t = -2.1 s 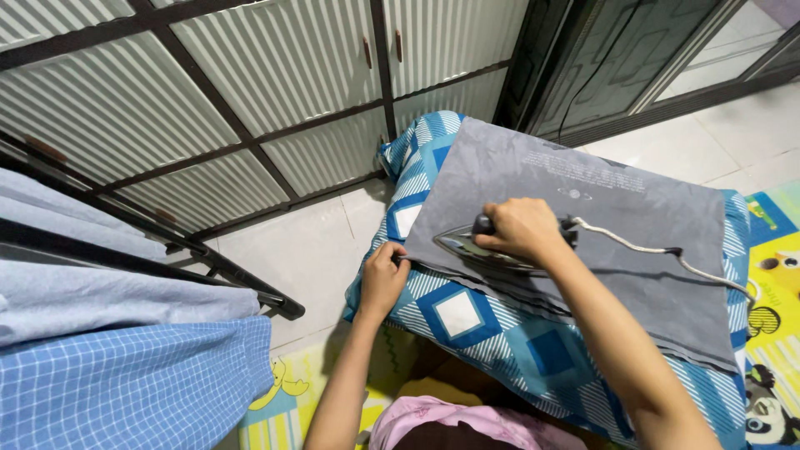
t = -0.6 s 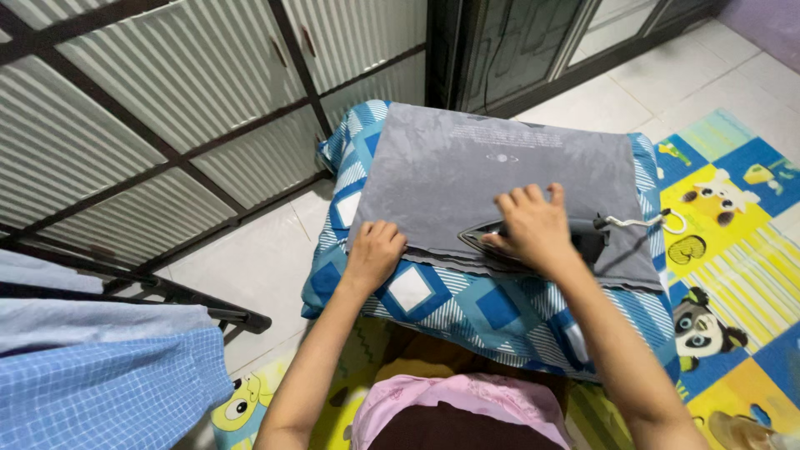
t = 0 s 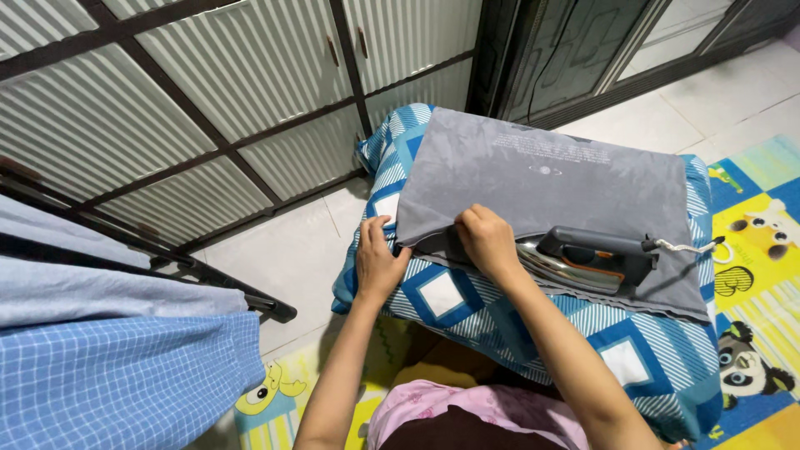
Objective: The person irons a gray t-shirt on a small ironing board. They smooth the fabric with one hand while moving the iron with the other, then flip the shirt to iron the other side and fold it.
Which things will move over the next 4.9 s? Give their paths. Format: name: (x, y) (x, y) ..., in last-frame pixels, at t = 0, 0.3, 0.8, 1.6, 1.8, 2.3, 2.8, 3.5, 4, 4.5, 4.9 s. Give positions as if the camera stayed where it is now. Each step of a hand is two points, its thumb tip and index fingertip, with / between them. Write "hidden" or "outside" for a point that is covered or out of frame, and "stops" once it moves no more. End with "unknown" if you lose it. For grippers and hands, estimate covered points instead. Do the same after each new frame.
dark gray electric iron: (584, 262) (584, 262) (584, 262) (584, 262) (584, 262) (584, 262) (584, 262) (522, 251) (442, 251) (436, 246) (413, 243)
left hand: (409, 244)/(390, 217) (410, 235)/(406, 227) (412, 242)/(422, 234) (388, 243)/(380, 232) (383, 241)/(378, 235) (375, 236)/(373, 230) (379, 234)/(369, 229) (376, 235)/(369, 232) (356, 230)/(353, 231) (371, 232)/(364, 241) (341, 224)/(344, 233)
right hand: (459, 225)/(462, 223) (476, 206)/(479, 205) (481, 204)/(484, 205) (441, 259)/(441, 257) (441, 260)/(442, 259) (439, 271)/(434, 259) (530, 245)/(517, 214) (508, 247)/(530, 231) (425, 253)/(444, 237) (419, 246)/(443, 234) (396, 246)/(418, 230)

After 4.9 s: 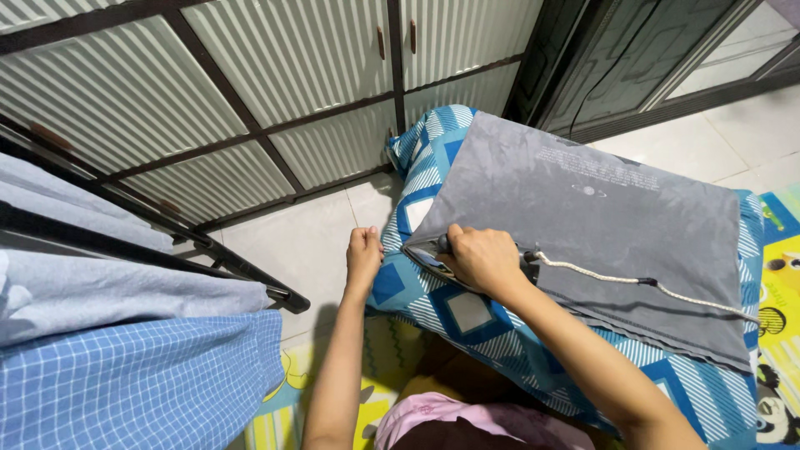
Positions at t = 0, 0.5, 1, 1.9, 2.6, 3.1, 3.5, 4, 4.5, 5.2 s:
dark gray electric iron: (465, 264) (480, 271) (509, 244) (502, 214) (501, 258) (471, 265) (461, 265) (609, 271) (611, 311) (682, 319)
left hand: (374, 227)/(375, 236) (371, 228)/(378, 237) (410, 236)/(401, 244) (405, 238)/(396, 248) (406, 236)/(398, 246) (383, 234)/(383, 241) (382, 233)/(383, 240) (459, 250)/(438, 234) (516, 275)/(512, 248) (506, 282)/(503, 249)
right hand: (437, 259)/(461, 245) (453, 263)/(476, 250) (487, 236)/(516, 226) (481, 205)/(508, 195) (483, 252)/(507, 241) (443, 260)/(469, 249) (431, 259)/(455, 249) (575, 256)/(599, 241) (580, 310)/(603, 294) (638, 311)/(669, 297)

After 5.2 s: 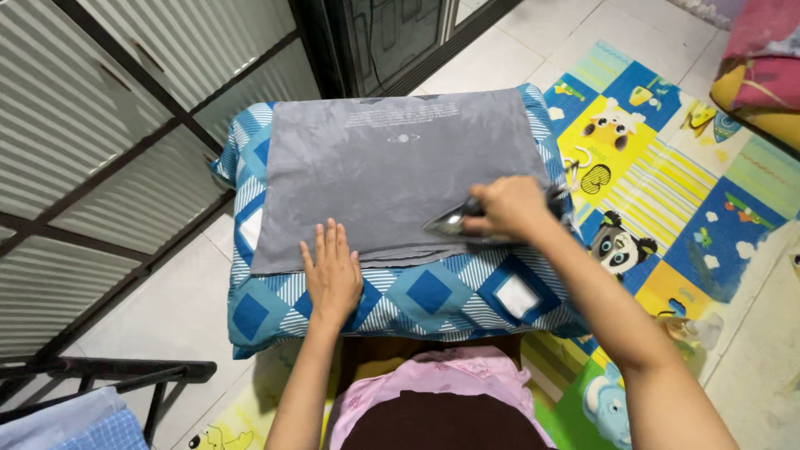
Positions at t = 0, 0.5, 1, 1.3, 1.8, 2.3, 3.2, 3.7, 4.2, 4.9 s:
dark gray electric iron: (488, 219) (552, 231) (594, 233) (587, 229) (598, 220) (581, 185) (583, 195) (601, 188) (672, 221) (653, 254)
left hand: (355, 255)/(338, 226) (427, 245)/(411, 211) (473, 218)/(462, 204) (533, 139)/(548, 134) (534, 136)/(533, 125) (526, 115)/(532, 112) (516, 116)/(521, 89) (528, 228)/(510, 180) (525, 230)/(507, 185) (505, 248)/(485, 204)
right hand: (464, 226)/(483, 202) (525, 230)/(552, 215) (569, 209)/(602, 209) (559, 219)/(590, 215) (565, 212)/(598, 216) (554, 168)/(584, 169) (555, 179)/(584, 177) (583, 162)/(616, 161) (677, 228)/(693, 234) (636, 269)/(671, 280)

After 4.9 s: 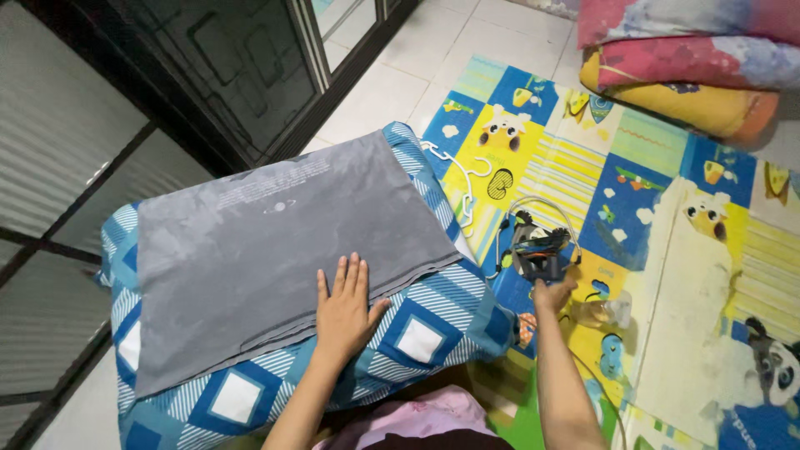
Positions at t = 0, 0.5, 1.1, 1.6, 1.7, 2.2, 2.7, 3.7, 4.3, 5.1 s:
gray butterfly t-shirt: (290, 254) (290, 254) (271, 228) (168, 85) (142, 98) (294, 289) (306, 260) (294, 242) (310, 259) (319, 297)
left hand: (389, 300)/(359, 261) (134, 347)/(105, 358) (72, 283)/(105, 270) outside outside outside (109, 232)/(151, 241) (97, 202)/(133, 195) (167, 292)/(167, 311) (165, 415)/(149, 431)
right hand: (539, 270)/(571, 272) (474, 236)/(475, 242) (428, 165)/(420, 165) outside outside (486, 316)/(481, 309) (406, 137)/(402, 153) (398, 134)/(390, 116) (408, 224)/(424, 226) (464, 309)/(472, 307)

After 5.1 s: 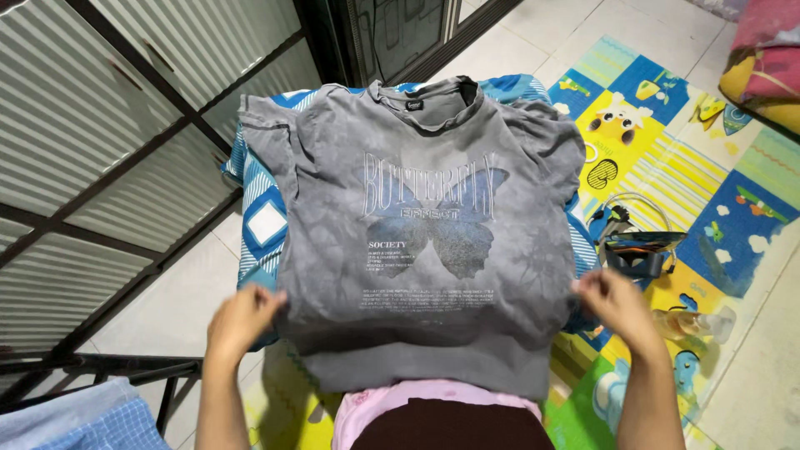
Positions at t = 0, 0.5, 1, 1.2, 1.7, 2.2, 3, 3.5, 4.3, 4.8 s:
gray butterfly t-shirt: (422, 238) (422, 226) (432, 209) (431, 211) (428, 215) (429, 207) (430, 211) (428, 204) (422, 196) (422, 196)
left hand: (283, 297)/(267, 306) (499, 90)/(467, 92) (499, 78)/(485, 85) (479, 62)/(470, 70) (326, 90)/(327, 84) (340, 66)/(325, 73) (343, 72)/(340, 66) (497, 89)/(484, 89) (479, 77)/(476, 68) (536, 144)/(532, 111)
right hand: (576, 288)/(582, 289) (575, 107)/(570, 94) (612, 115)/(619, 118) (593, 113)/(599, 111) (500, 69)/(501, 68) (501, 69)/(501, 75) (552, 83)/(556, 96) (572, 104)/(578, 102) (543, 98)/(563, 77) (685, 270)/(700, 273)

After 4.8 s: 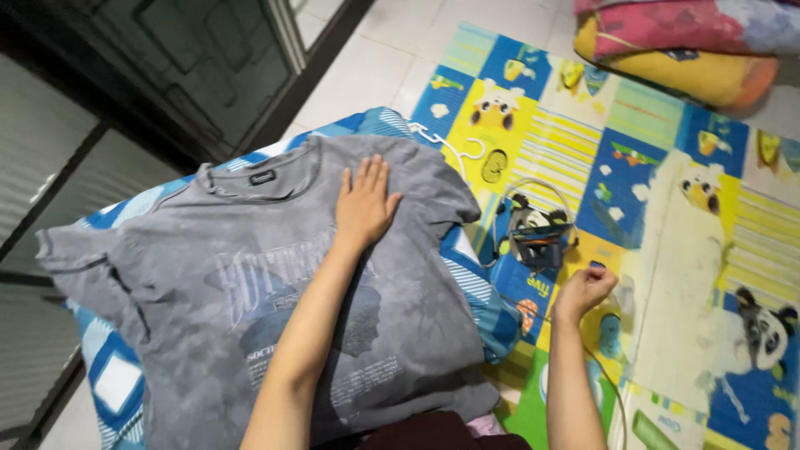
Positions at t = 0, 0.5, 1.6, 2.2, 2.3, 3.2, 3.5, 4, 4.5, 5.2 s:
dark gray electric iron: (539, 244) (541, 238) (433, 319) (425, 268) (416, 262) (397, 250) (388, 231) (378, 175) (369, 171) (344, 189)
left hand: (400, 194)/(384, 161) (399, 194)/(398, 168) (439, 214)/(440, 209) (365, 130)/(356, 129) (372, 124)/(359, 128) (371, 125)/(367, 125) (372, 125)/(367, 124) (322, 141)/(306, 140) (300, 128)/(296, 139) (298, 127)/(293, 137)
right hand: (581, 264)/(593, 264) (539, 246)/(549, 240) (432, 301)/(439, 298) (420, 248)/(440, 243) (413, 243)/(434, 237) (392, 224)/(405, 190) (381, 205)/(389, 174) (371, 132)/(380, 109) (357, 130)/(361, 110) (327, 162)/(326, 142)

